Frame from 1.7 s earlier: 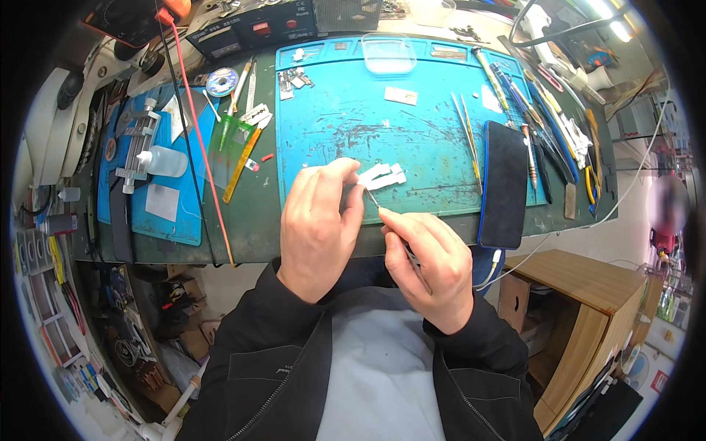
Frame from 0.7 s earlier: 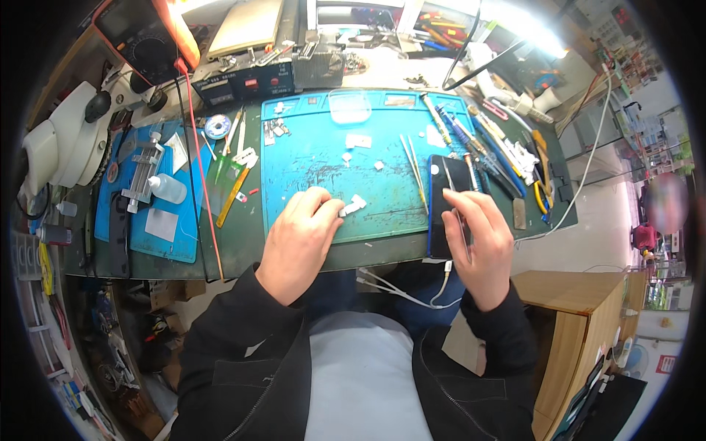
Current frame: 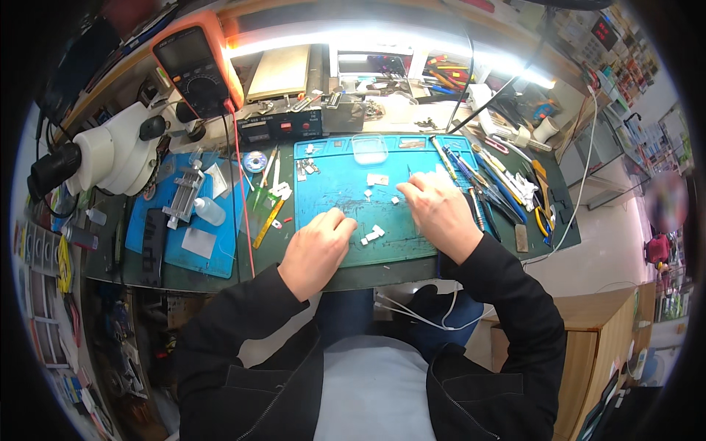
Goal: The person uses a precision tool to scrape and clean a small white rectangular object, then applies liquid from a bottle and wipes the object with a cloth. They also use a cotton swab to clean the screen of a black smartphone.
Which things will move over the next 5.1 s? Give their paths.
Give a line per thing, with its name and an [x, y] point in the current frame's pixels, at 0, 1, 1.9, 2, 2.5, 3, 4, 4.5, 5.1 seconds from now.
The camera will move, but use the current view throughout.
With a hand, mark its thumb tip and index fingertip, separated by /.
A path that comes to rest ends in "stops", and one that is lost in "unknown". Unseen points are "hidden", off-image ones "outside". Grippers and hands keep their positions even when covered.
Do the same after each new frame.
metal scalpel: [411, 176] [416, 193] stops
bunch of small white pieces: [374, 234] hidden hidden hidden hidden [315, 181] [298, 182] [287, 181] [314, 186]
left hand: [343, 239]/[349, 232] [351, 248]/[361, 237] [333, 252]/[337, 241] [331, 253]/[336, 242] [323, 224]/[322, 220] [308, 171]/[314, 175] [295, 161]/[307, 162] [279, 164]/[288, 159] [310, 175]/[318, 166]
right hand: [412, 204]/[404, 189] [368, 201]/[371, 198] [385, 206]/[378, 196] [387, 211]/[380, 204] [391, 162]/[390, 153] [381, 168]/[381, 166] [350, 233]/[351, 221] [332, 245]/[322, 239] [332, 209]/[325, 193]

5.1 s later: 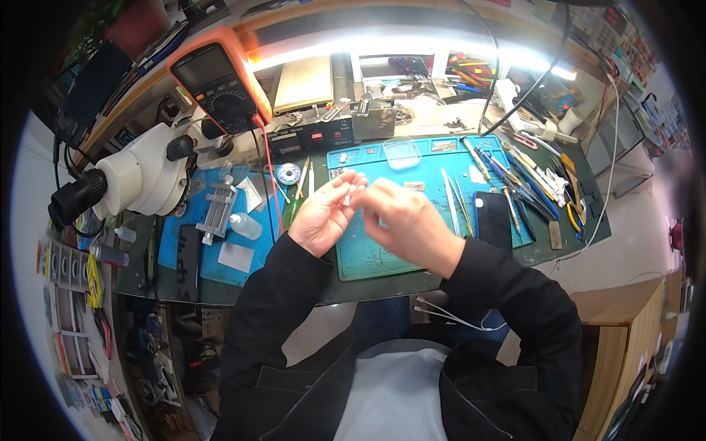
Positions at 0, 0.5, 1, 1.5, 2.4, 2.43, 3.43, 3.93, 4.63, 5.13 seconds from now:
bunch of small white pieces: [350, 195] [372, 213] [327, 258] [302, 257] hidden hidden hidden hidden hidden hidden
left hand: [344, 184]/[351, 174] [365, 192]/[383, 194] [323, 244]/[334, 234] [299, 238]/[310, 231] [344, 83]/[349, 82] [343, 82]/[349, 82] [340, 160]/[332, 155] [336, 146]/[339, 141] [366, 82]/[366, 81] [373, 82]/[373, 79]
right hand: [370, 219]/[362, 203] [383, 201]/[377, 189] [312, 187]/[316, 183] [304, 182]/[306, 179] [517, 263]/[520, 253] [516, 263]/[520, 252] [466, 271]/[467, 264] [478, 260]/[479, 255] [515, 262]/[517, 256] [515, 259]/[518, 253]

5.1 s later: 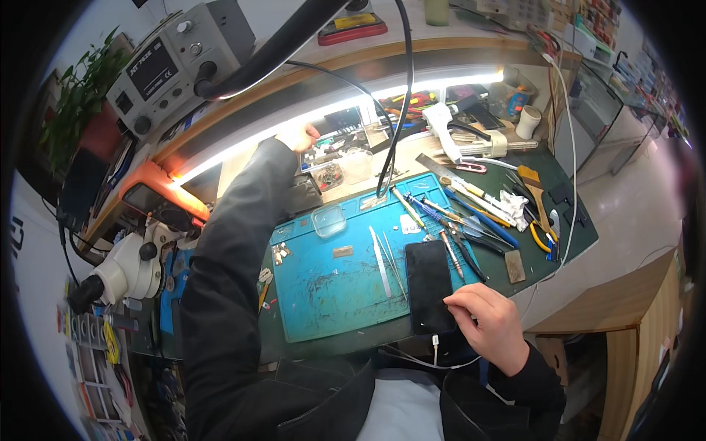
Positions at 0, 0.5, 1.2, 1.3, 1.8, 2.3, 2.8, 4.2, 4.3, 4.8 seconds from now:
left hand: [313, 142]/[314, 137] [334, 161]/[331, 157] [335, 169]/[330, 163] [335, 168]/[331, 163] [327, 155]/[322, 155] [314, 143]/[313, 143] [353, 150]/[353, 146] [372, 315]/[380, 299] [375, 336]/[386, 326] [330, 280]/[334, 271]
right hand: [453, 309]/[453, 303] [460, 316]/[459, 310] [467, 312]/[467, 304] unknown

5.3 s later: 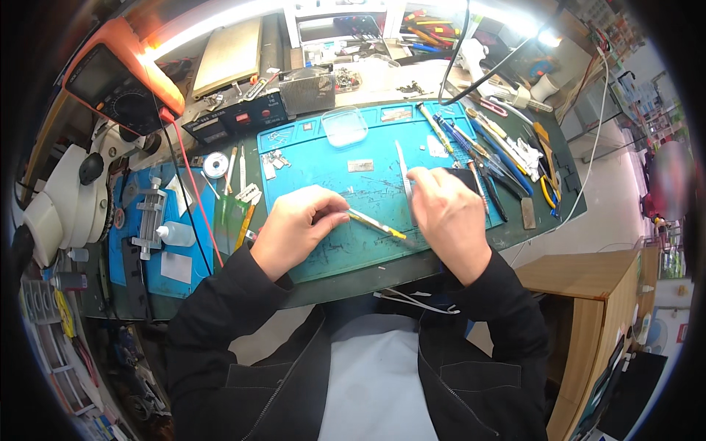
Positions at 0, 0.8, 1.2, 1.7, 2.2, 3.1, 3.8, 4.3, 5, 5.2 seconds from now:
black smartphone with blue edge: [462, 185] [462, 185] [462, 185] [462, 185] [462, 185] [462, 185] [462, 185] [424, 230] [415, 234] [413, 234]
metal tweezers with yellow band: [377, 225] [393, 271] [388, 268] [390, 262] [407, 245] [414, 255] [484, 250] [472, 258] [461, 242] [457, 242]
small white cleaning pad: hidden hidden [351, 225] [351, 225] [358, 223] [366, 242] [456, 207] [439, 216] [436, 192] [428, 190]
white charging cable: [462, 282] [462, 282] [462, 282] [462, 282] [462, 282] [462, 282] [462, 282] [424, 295] stops
left hand: [340, 219]/[343, 208] [342, 227]/[348, 219] [336, 222]/[341, 209] [336, 223]/[342, 208] [342, 227]/[349, 213] [360, 247]/[369, 232] [424, 240]/[417, 210] [409, 244]/[402, 212] [401, 262]/[396, 221] [399, 262]/[393, 219]
right hand: [414, 194]/[413, 185] [374, 268]/[373, 257] [368, 265]/[373, 241] [366, 257]/[369, 237] [393, 242]/[381, 232] [418, 241]/[392, 242] [475, 237]/[470, 224] [456, 253]/[455, 238] [439, 236]/[451, 219] [433, 236]/[443, 219]

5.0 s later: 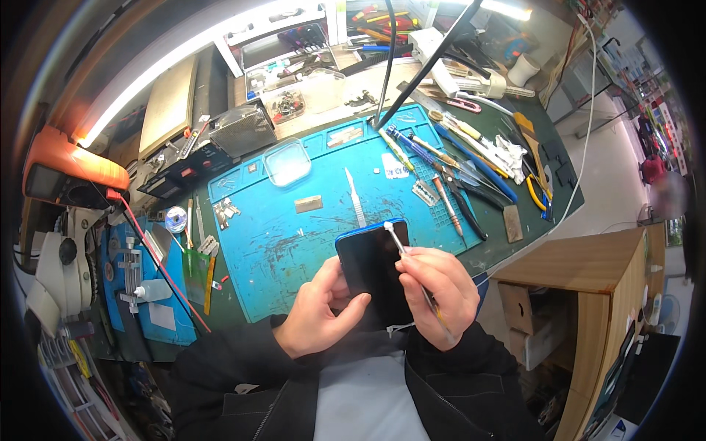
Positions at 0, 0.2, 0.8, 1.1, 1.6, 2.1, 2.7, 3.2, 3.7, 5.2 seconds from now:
black smartphone with blue edge: [375, 270] [372, 271] [376, 262] [390, 232] [394, 243] stops
metal tweezers with yellow band: [420, 281] [415, 282] [455, 273] [487, 282] [496, 280] [423, 307] [395, 313] [395, 315] [396, 314] [420, 305]
translucent squeeze bottle: [156, 290] [156, 290] [156, 290] [156, 290] [153, 290] [206, 297] [291, 327] [296, 328] [291, 325] [230, 255]
small white cleaning pad: [388, 226] [379, 225] [423, 217] [460, 224] [414, 262] [367, 297] [339, 311] [338, 313] [338, 312] [368, 295]
white charging cable: [393, 329] [395, 327] [388, 331] [384, 299] [388, 305] stops
left hand: [366, 298]/[358, 254] [363, 298]/[354, 252] [362, 266]/[356, 222] [376, 235]/[366, 193] [171, 298]/[151, 282] [216, 304]/[185, 281] [274, 329]/[286, 311] [278, 330]/[291, 311] [276, 327]/[286, 310] [253, 272]/[231, 237]
right hand: [397, 274]/[404, 260] [390, 276]/[394, 261] [433, 264]/[441, 252] [472, 267]/[475, 256] [486, 276]/[478, 261] [425, 295]/[399, 296] [395, 304]/[368, 306] [394, 305]/[367, 308] [394, 303]/[367, 307] [424, 294]/[400, 297]

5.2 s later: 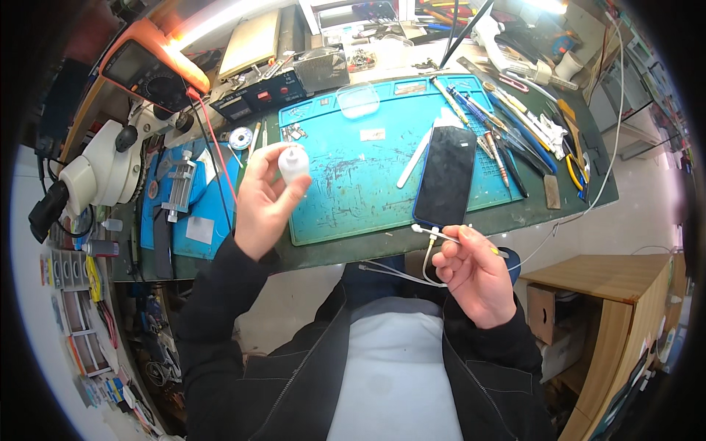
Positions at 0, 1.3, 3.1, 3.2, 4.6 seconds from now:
black smartphone with blue edge: [446, 178] [428, 192] [418, 200] stops
metal tweezers with yellow band: [463, 243] [507, 221] [461, 206] [463, 207] [443, 217]
translucent squeeze bottle: [293, 164] [308, 159] stops
small white cleaning pad: [416, 227] [473, 167] [435, 157] [437, 155] [419, 160]
white charging cable: [432, 237] [418, 265] hidden hidden hidden
left hand: [311, 184]/[297, 151] [427, 198]/[429, 173] [415, 227]/[418, 187] [416, 227]/[418, 188] [413, 230]/[420, 198]
right hand: [468, 232]/[446, 231] [489, 210]/[484, 198] [440, 203]/[448, 181] [442, 201]/[451, 180] [423, 209]/[434, 184]

